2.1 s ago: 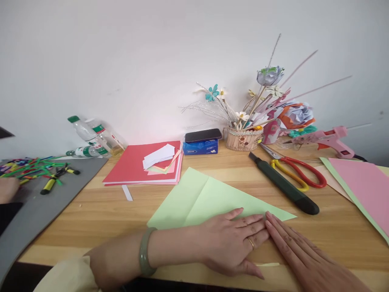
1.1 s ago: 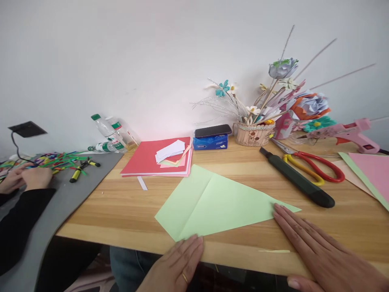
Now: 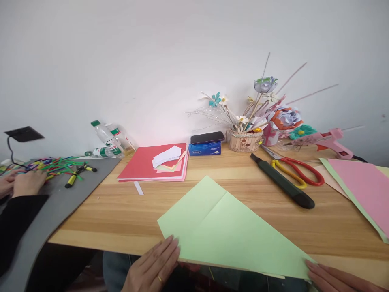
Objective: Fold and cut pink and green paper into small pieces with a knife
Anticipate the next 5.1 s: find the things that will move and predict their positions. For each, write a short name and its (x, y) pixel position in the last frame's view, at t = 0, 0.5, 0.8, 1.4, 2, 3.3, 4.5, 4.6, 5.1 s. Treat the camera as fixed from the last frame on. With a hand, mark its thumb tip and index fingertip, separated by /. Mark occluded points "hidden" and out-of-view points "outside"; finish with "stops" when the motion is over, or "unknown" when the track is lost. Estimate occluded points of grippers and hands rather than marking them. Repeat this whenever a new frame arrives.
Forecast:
light green folded paper sheet: (226, 233) (193, 226) (180, 198) (223, 181) (216, 203) (212, 177) (221, 177) (223, 177) (224, 173)
left hand: (169, 267)/(182, 252) (138, 208)/(139, 205) (143, 178)/(138, 163) (168, 188)/(175, 184) (178, 204)/(189, 203) (184, 192)/(180, 198) (201, 189)/(205, 200) (210, 188)/(217, 195) (217, 195)/(233, 199)

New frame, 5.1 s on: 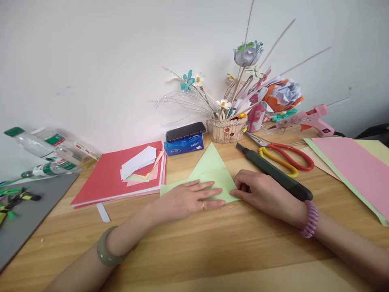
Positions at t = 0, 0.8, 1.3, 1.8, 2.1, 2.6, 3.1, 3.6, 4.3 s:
light green folded paper sheet: (210, 177) (209, 177) (209, 176) (210, 177) (210, 179) (204, 182) (202, 184) (200, 186) (201, 218)
left hand: (204, 203)/(224, 204) (206, 206)/(222, 204) (207, 206)/(225, 203) (207, 206)/(224, 203) (200, 198)/(209, 194) (179, 210)/(197, 207) (168, 215)/(183, 205) (165, 214)/(170, 213) (148, 210)/(151, 198)
right hand: (233, 189)/(244, 194) (233, 186)/(241, 190) (250, 211)/(232, 202) (262, 204)/(237, 190) (231, 207)/(221, 205) (211, 200)/(220, 199) (211, 201)/(220, 198) (209, 209)/(218, 197) (230, 202)/(226, 193)

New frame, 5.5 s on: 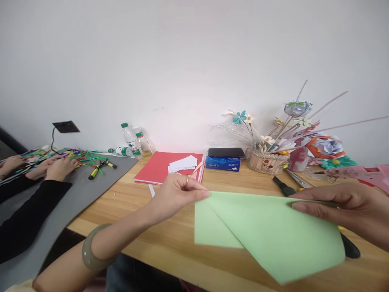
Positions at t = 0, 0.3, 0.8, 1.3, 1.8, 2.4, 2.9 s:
light green folded paper sheet: (267, 229) (246, 183) (239, 211) (239, 208) (243, 206) (243, 213) (244, 213)
left hand: (209, 191)/(208, 196) (201, 206)/(207, 208) (220, 228)/(225, 231) (227, 234)/(248, 238) (216, 242)/(230, 236) (215, 237)/(228, 235) (231, 245)/(242, 243)
right hand: (293, 202)/(289, 206) (306, 197)/(285, 188) (261, 225)/(269, 227) (252, 225)/(264, 221) (247, 258)/(240, 228) (288, 278)/(276, 234) (283, 271)/(272, 231)

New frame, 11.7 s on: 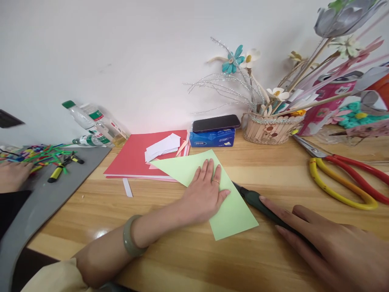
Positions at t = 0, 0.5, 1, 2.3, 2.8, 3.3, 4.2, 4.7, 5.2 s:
light green folded paper sheet: (216, 191) (218, 191) (217, 191) hidden (219, 206) (217, 209) (213, 215) stops
dark green utility knife: hidden (259, 199) (257, 198) (260, 219) (258, 216) (258, 216) (258, 216) (256, 212) (254, 205)

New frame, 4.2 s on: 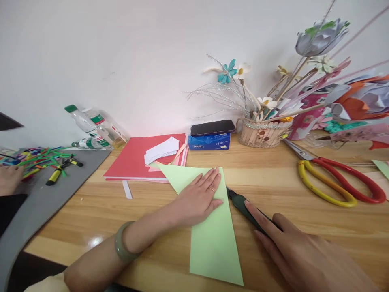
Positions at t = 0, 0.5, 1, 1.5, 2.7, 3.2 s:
light green folded paper sheet: (210, 215) (210, 215) (210, 216) (211, 215) (202, 191) (196, 193)
dark green utility knife: (251, 214) (250, 211) (247, 204) (245, 197) (279, 186) (279, 186)
right hand: (273, 231)/(246, 200) (275, 229)/(246, 197) (271, 222)/(243, 192) (264, 212)/(242, 186) unknown

